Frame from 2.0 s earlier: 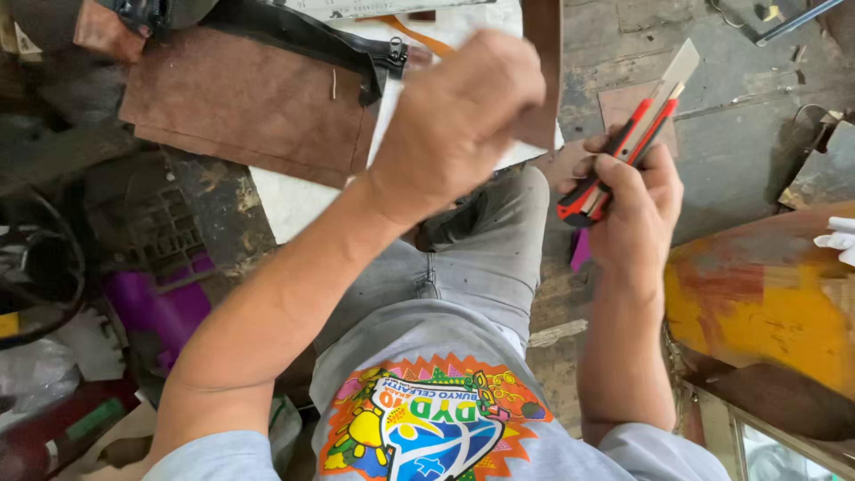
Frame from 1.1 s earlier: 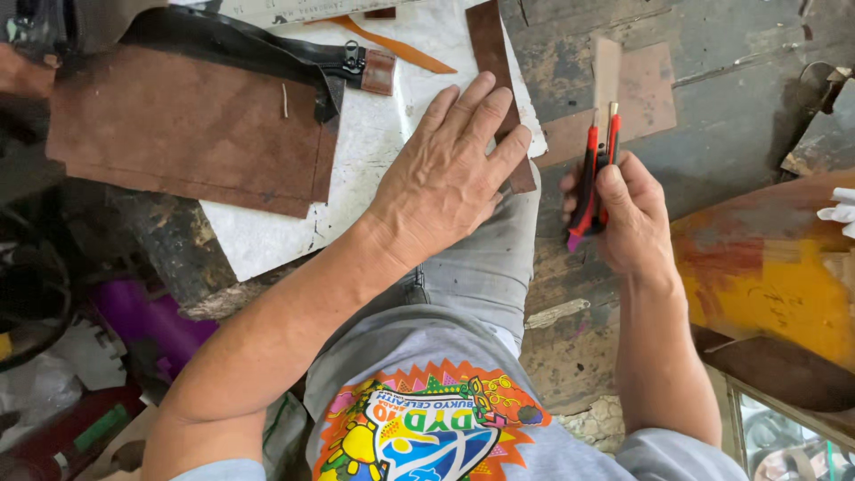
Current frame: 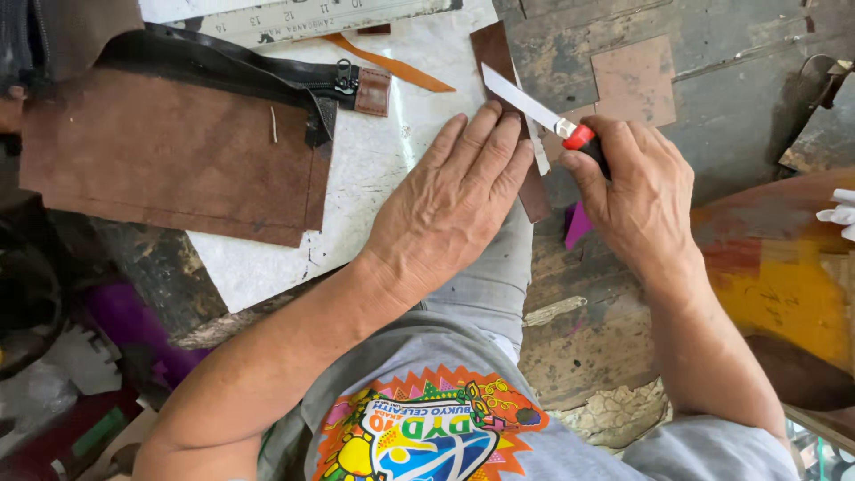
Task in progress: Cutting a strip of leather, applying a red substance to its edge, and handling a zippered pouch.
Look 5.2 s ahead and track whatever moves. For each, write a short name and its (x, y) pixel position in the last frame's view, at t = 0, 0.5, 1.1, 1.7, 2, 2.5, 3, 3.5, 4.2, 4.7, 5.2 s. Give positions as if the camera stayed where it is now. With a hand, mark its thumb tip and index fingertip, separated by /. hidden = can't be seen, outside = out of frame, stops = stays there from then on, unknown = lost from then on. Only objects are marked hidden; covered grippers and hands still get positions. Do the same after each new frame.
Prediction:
red and black utility knife: (577, 136) (569, 135) (575, 144) (562, 133) (562, 129) (564, 131) (563, 127) (559, 117) (558, 110) (557, 89) (548, 102)
left hand: (506, 183)/(529, 141) (510, 184)/(530, 137) (513, 179)/(534, 135) (514, 178)/(533, 133) (516, 174)/(535, 129) (515, 175)/(533, 130) (514, 172)/(532, 127) (514, 167)/(531, 123) (515, 165)/(531, 128) (509, 163)/(529, 130) (514, 164)/(531, 123)
right hand: (565, 155)/(585, 129) (555, 144)/(582, 139) (561, 148)/(594, 153) (548, 138)/(576, 139) (548, 134)/(582, 141) (549, 131)/(583, 137) (548, 128)/(584, 136) (543, 119)/(575, 124) (543, 113)/(577, 116) (537, 91)/(574, 98) (532, 103)/(563, 106)

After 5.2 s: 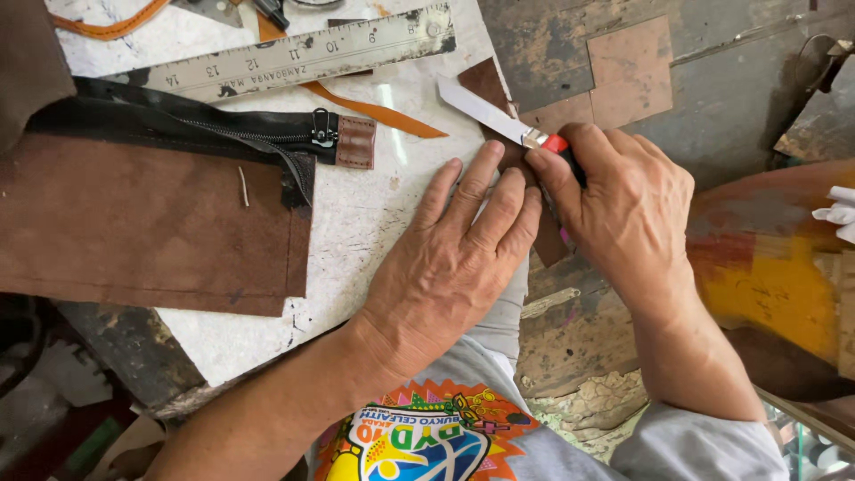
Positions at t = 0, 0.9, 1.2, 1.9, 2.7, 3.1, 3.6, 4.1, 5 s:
red and black utility knife: (552, 144) (552, 135) (553, 129) (549, 129) (550, 120) (536, 99) (531, 80) (623, 119) (580, 223)
dark brown leather strip: (513, 155) (512, 156) (511, 153) (513, 156) (509, 154) (510, 152) (511, 158) (488, 114) (481, 137)
left hand: (516, 228)/(535, 182) (512, 228)/(531, 187) (511, 225)/(529, 188) (508, 228)/(531, 186) (509, 225)/(526, 190) (509, 228)/(528, 191) (509, 227)/(529, 196) (520, 250)/(513, 146) (503, 245)/(524, 186)
right hand: (535, 148)/(567, 147) (538, 138)/(573, 142) (537, 133)/(574, 137) (533, 132)/(567, 135) (530, 125)/(569, 128) (520, 108)/(562, 115) (515, 82)/(564, 98) (623, 121)/(624, 141) (571, 233)/(589, 227)

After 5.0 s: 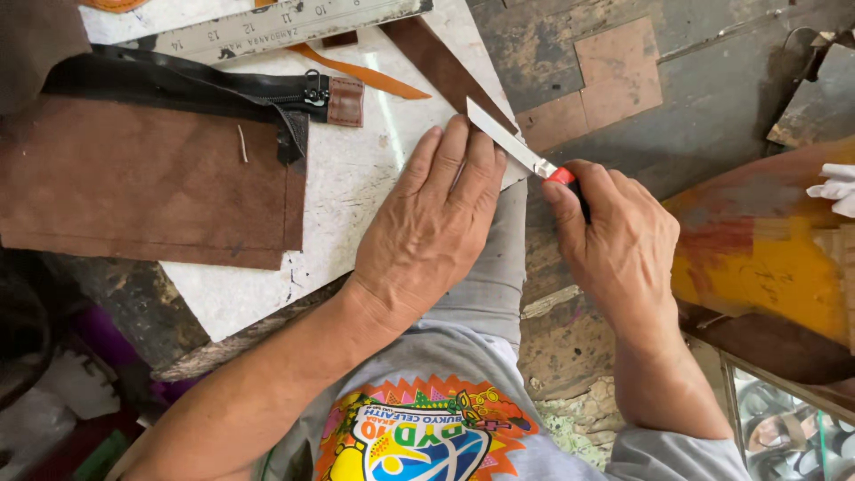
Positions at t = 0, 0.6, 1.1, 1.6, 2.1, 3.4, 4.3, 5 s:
red and black utility knife: (560, 176) (555, 169) (550, 160) (553, 160) (546, 145) (554, 155) (556, 152) (545, 140)
dark brown leather strip: (457, 87) (450, 81) (445, 75) (447, 81) (444, 75) (459, 70) (458, 66) (455, 64)
right hand: (551, 183)/(570, 183) (546, 177)/(571, 179) (539, 168)/(566, 168) (537, 165)/(567, 161) (532, 154)/(559, 149) (538, 164)/(564, 154) (542, 159)/(566, 148) (529, 150)/(558, 137)

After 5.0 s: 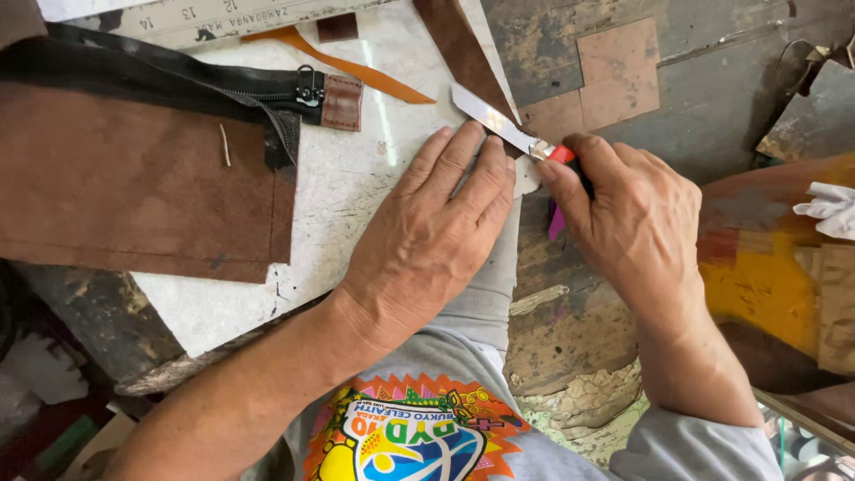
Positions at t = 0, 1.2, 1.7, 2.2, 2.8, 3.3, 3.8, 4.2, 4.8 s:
red and black utility knife: (558, 155) (563, 150) (553, 144) (555, 137) (551, 131) (544, 112) (533, 87) (558, 135) (546, 124)
dark brown leather strip: (472, 69) (472, 68) (473, 61) stops
right hand: (542, 165)/(571, 152) (550, 158)/(571, 143) (540, 150)/(563, 136) (540, 144)/(561, 130) (538, 138)/(562, 124) (531, 122)/(555, 111) (518, 97)/(550, 87) (546, 143)/(566, 130) (531, 128)/(552, 115)

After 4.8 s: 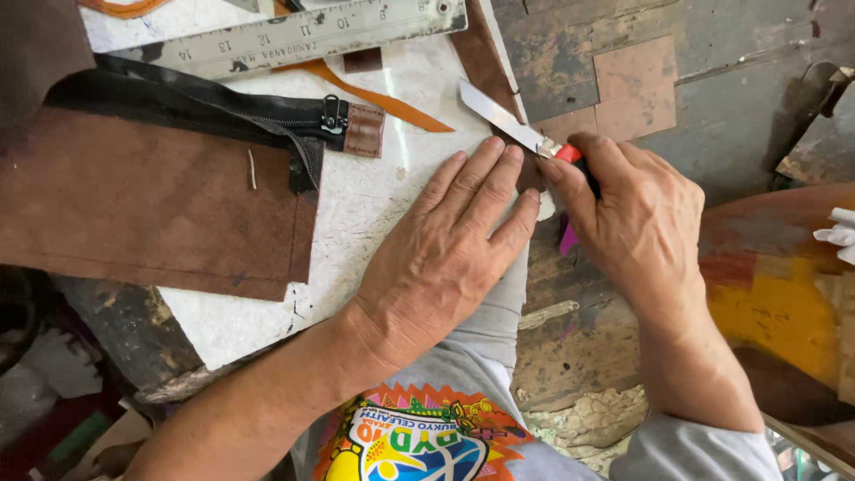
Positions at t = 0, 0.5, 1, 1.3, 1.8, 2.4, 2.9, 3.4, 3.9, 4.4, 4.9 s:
red and black utility knife: (565, 154) (559, 137) (552, 117) (549, 105) (556, 108) (566, 59) (571, 34) outside outside stops
dark brown leather strip: (497, 88) (493, 87) (491, 78) (491, 79) (490, 80) (493, 81) (497, 83) (419, 218) outside outside (190, 439)
left hand: (506, 226)/(535, 189) (508, 226)/(533, 189) (510, 225)/(534, 185) (510, 224)/(533, 189) (508, 224)/(534, 190) (506, 222)/(534, 193) (511, 223)/(536, 197) (476, 270)/(469, 302) outside (122, 462)/(96, 436) (202, 424)/(208, 433)
right hand: (551, 158)/(571, 144) (544, 142)/(568, 132) (537, 126)/(565, 119) (536, 113)/(562, 109) (536, 108)/(565, 103) (547, 62)/(578, 65) (562, 44)/(590, 57) outside outside (198, 387)/(183, 367) (282, 308)/(279, 296)

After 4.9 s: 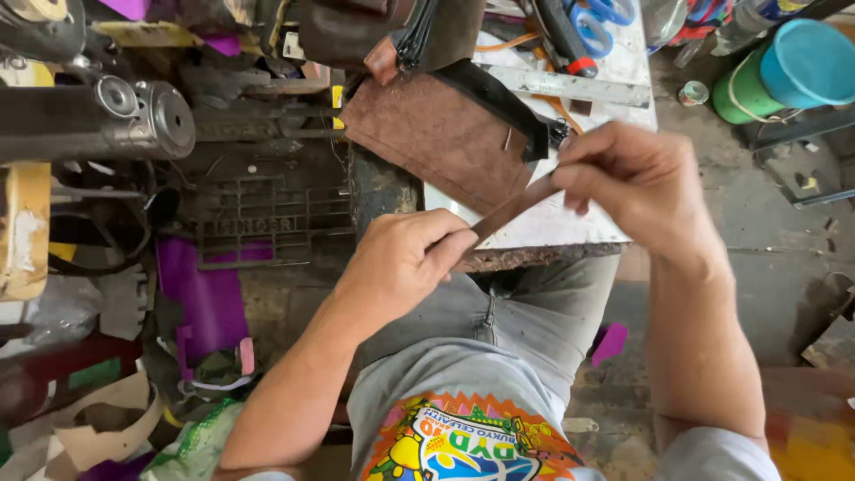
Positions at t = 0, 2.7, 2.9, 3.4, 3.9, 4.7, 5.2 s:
dark brown leather strip: (510, 210) (612, 189) (592, 212) (672, 180) (672, 180) (632, 191) (648, 163)
red jar: hidden (785, 213) (799, 266) (655, 277) (594, 161) (623, 138) (606, 141)
dark blue jar cap: hidden outside outside (770, 228) (663, 121) (657, 104) (657, 104)
left hand: (473, 235)/(459, 251) (675, 122)/(690, 143) (670, 185)/(707, 221) (681, 325)/(706, 217) (602, 210)/(623, 123) (619, 197)/(626, 133) (570, 226)/(563, 232)
right hand: (555, 176)/(562, 166) (823, 195)/(840, 182) (821, 262)/outside (709, 239)/(718, 223) (637, 137)/(667, 110) (632, 217)/(630, 197) (690, 176)/(690, 152)

